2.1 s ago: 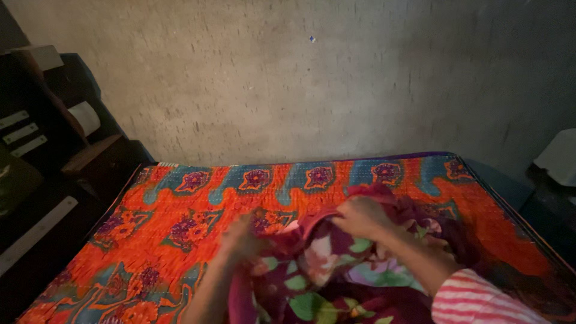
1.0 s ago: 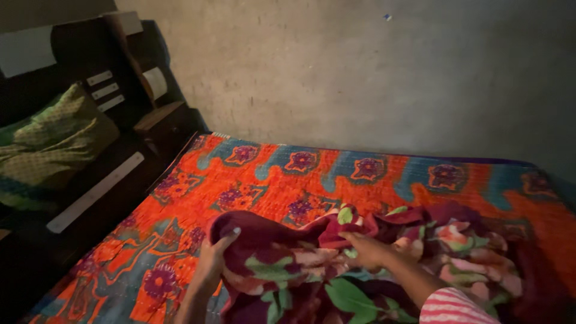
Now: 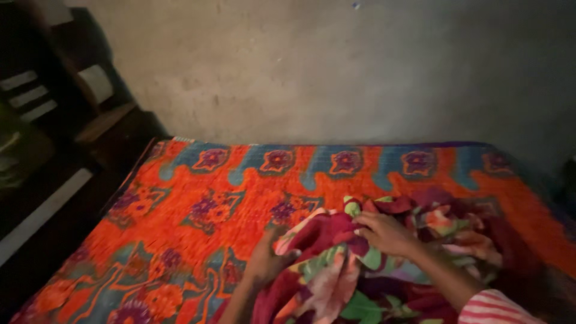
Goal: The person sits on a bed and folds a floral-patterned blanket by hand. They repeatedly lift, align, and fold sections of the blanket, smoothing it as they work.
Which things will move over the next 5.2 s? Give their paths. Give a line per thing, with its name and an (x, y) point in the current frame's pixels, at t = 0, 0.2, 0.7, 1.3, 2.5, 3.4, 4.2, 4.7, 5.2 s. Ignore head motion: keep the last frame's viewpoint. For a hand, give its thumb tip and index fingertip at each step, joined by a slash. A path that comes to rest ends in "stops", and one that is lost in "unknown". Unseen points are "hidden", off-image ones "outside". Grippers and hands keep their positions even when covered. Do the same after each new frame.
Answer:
maroon floral blanket: (373, 265) (384, 268) (394, 268) (410, 265) (406, 275) (381, 273) (380, 258) (387, 259) (376, 240)
left hand: (295, 254)/(282, 231) (333, 252)/(324, 213) (382, 251)/(385, 245) (335, 208)/(332, 208) (342, 195)/(347, 203) (347, 235)/(337, 208) (324, 223)/(328, 206) (351, 220)/(340, 194) (297, 205)/(293, 197)
right hand: (355, 232)/(352, 221) (375, 230)/(372, 218) (450, 226)/(444, 228) outside (350, 237)/(363, 208) (388, 211)/(374, 202) (387, 191)/(387, 171) (374, 193)/(369, 166) (420, 182)/(423, 162)

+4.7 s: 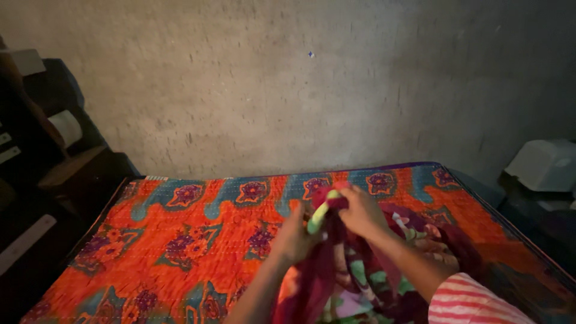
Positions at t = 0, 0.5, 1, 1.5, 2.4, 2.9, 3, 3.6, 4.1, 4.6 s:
maroon floral blanket: (360, 265) (350, 252) (359, 264) (351, 251) (371, 263) (375, 274) (376, 274) (366, 271) (350, 295) (338, 285)
left hand: (325, 233)/(313, 211) (276, 227)/(272, 220) (302, 204)/(296, 198) (315, 234)/(306, 213) (330, 186)/(322, 177) (347, 213)/(326, 195) (337, 228)/(320, 214) (252, 250)/(241, 234) (308, 202)/(312, 183) (293, 212)/(303, 175)
right hand: (343, 208)/(336, 185) (381, 195)/(381, 178) (314, 223)/(317, 199) (345, 180)/(344, 166) (351, 227)/(336, 176) (364, 208)/(360, 189) (370, 203)/(368, 186) (415, 183)/(415, 168) (336, 244)/(327, 183) (311, 239)/(316, 194)

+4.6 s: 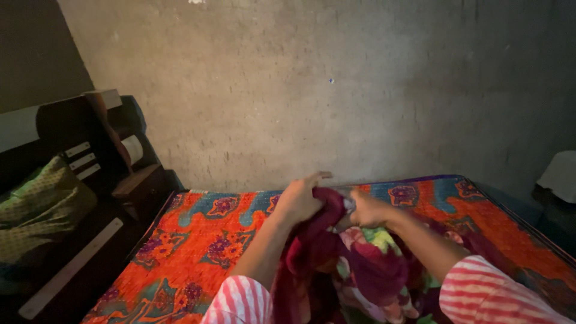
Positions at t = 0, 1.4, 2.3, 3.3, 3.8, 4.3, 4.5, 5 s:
maroon floral blanket: (360, 265) (356, 246) (350, 250) (351, 269) (368, 268) (366, 262) (345, 259) (342, 280)
left hand: (322, 202)/(329, 173) (231, 247)/(225, 252) (284, 218)/(263, 170) (274, 220)/(250, 212) (285, 219)/(256, 217) (288, 218)/(267, 211) (257, 209)/(235, 202) (241, 248)/(218, 228)
right hand: (337, 229)/(340, 194) (401, 162)/(404, 142) (368, 176)/(368, 153) (333, 231)/(340, 225) (400, 267)/(400, 258) (371, 262)/(371, 253) (357, 280)/(359, 263) (343, 280)/(335, 259)

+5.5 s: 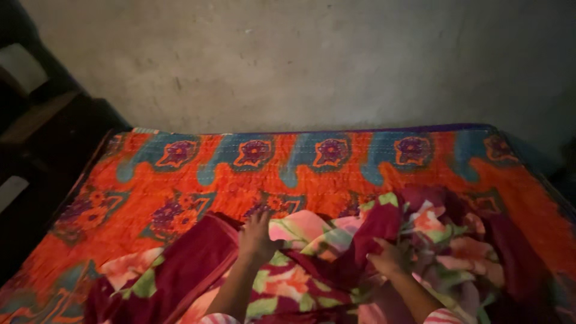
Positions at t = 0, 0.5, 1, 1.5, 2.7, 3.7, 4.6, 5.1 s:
maroon floral blanket: (328, 268) (345, 266) (335, 286) (299, 313) (253, 296) outside outside outside
left hand: (285, 245)/(270, 211) (347, 231)/(341, 210) (278, 218)/(297, 215) (98, 238)/(119, 233) (74, 193)/(74, 173) (239, 200)/(218, 178) (245, 211)/(238, 182) outside
right hand: (367, 259)/(376, 235) (365, 229)/(351, 209) (360, 254)/(353, 236) (391, 243)/(382, 215) (346, 259)/(345, 242) (292, 307)/(293, 253) (330, 254)/(334, 208) (289, 279)/(287, 250)

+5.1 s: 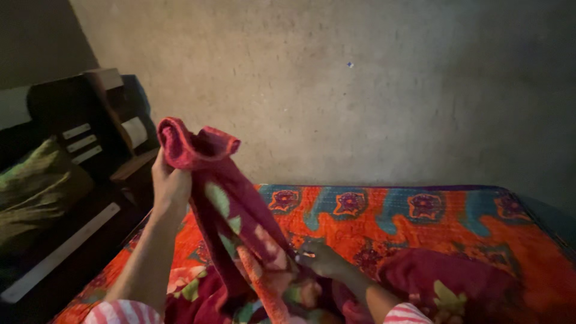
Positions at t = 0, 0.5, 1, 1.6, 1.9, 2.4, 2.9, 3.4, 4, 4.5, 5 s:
maroon floral blanket: (265, 257) (218, 285) (194, 296) (251, 320) (264, 310) (269, 322) outside (308, 317) (354, 317) (355, 321) (335, 322)
left hand: (188, 151)/(188, 142) (135, 179)/(144, 174) (59, 265)/(51, 268) (234, 273)/(232, 247) (193, 241)/(186, 230) (159, 269)/(130, 233) (283, 257)/(266, 249) (203, 236)/(183, 236) (344, 262)/(333, 216) (350, 295)/(347, 264) (289, 277)/(290, 255)
right hand: (298, 264)/(299, 246) (260, 289)/(244, 252) (276, 222)/(278, 209) (233, 256)/(231, 241) (287, 264)/(288, 248) (339, 234)/(331, 223) (296, 254)/(296, 239) (370, 268)/(369, 263) (365, 240)/(352, 227) (351, 268)/(347, 247) (378, 298)/(368, 289)

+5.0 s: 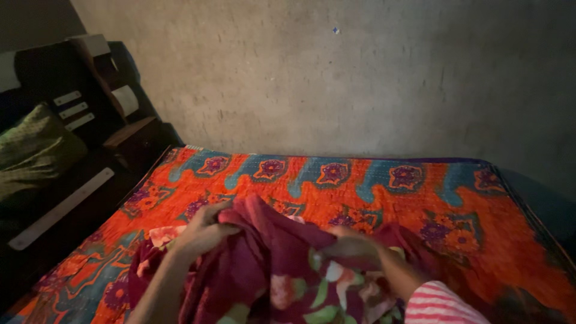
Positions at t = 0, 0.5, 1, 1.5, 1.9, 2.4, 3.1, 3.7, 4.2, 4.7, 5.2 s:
maroon floral blanket: (279, 270) (277, 261) (262, 277) (259, 268) (274, 258) (266, 254) (240, 262) (350, 244) (445, 254) (507, 203) (510, 108)
left hand: (236, 230)/(240, 211) (206, 223)/(202, 202) (248, 243)/(243, 198) (173, 224)/(166, 205) (159, 226)/(145, 205) (171, 220)/(152, 200) (262, 206)/(236, 197) (326, 237)/(307, 199) (436, 294)/(404, 218) (495, 250)/(464, 209) (433, 74)/(419, 53)
right hand: (324, 252)/(318, 245) (324, 191)/(328, 183) (266, 210)/(251, 190) (322, 248)/(324, 237) (340, 197)/(318, 178) (331, 181)/(331, 165) (250, 240)/(275, 207) (438, 177)/(460, 154) outside outside outside

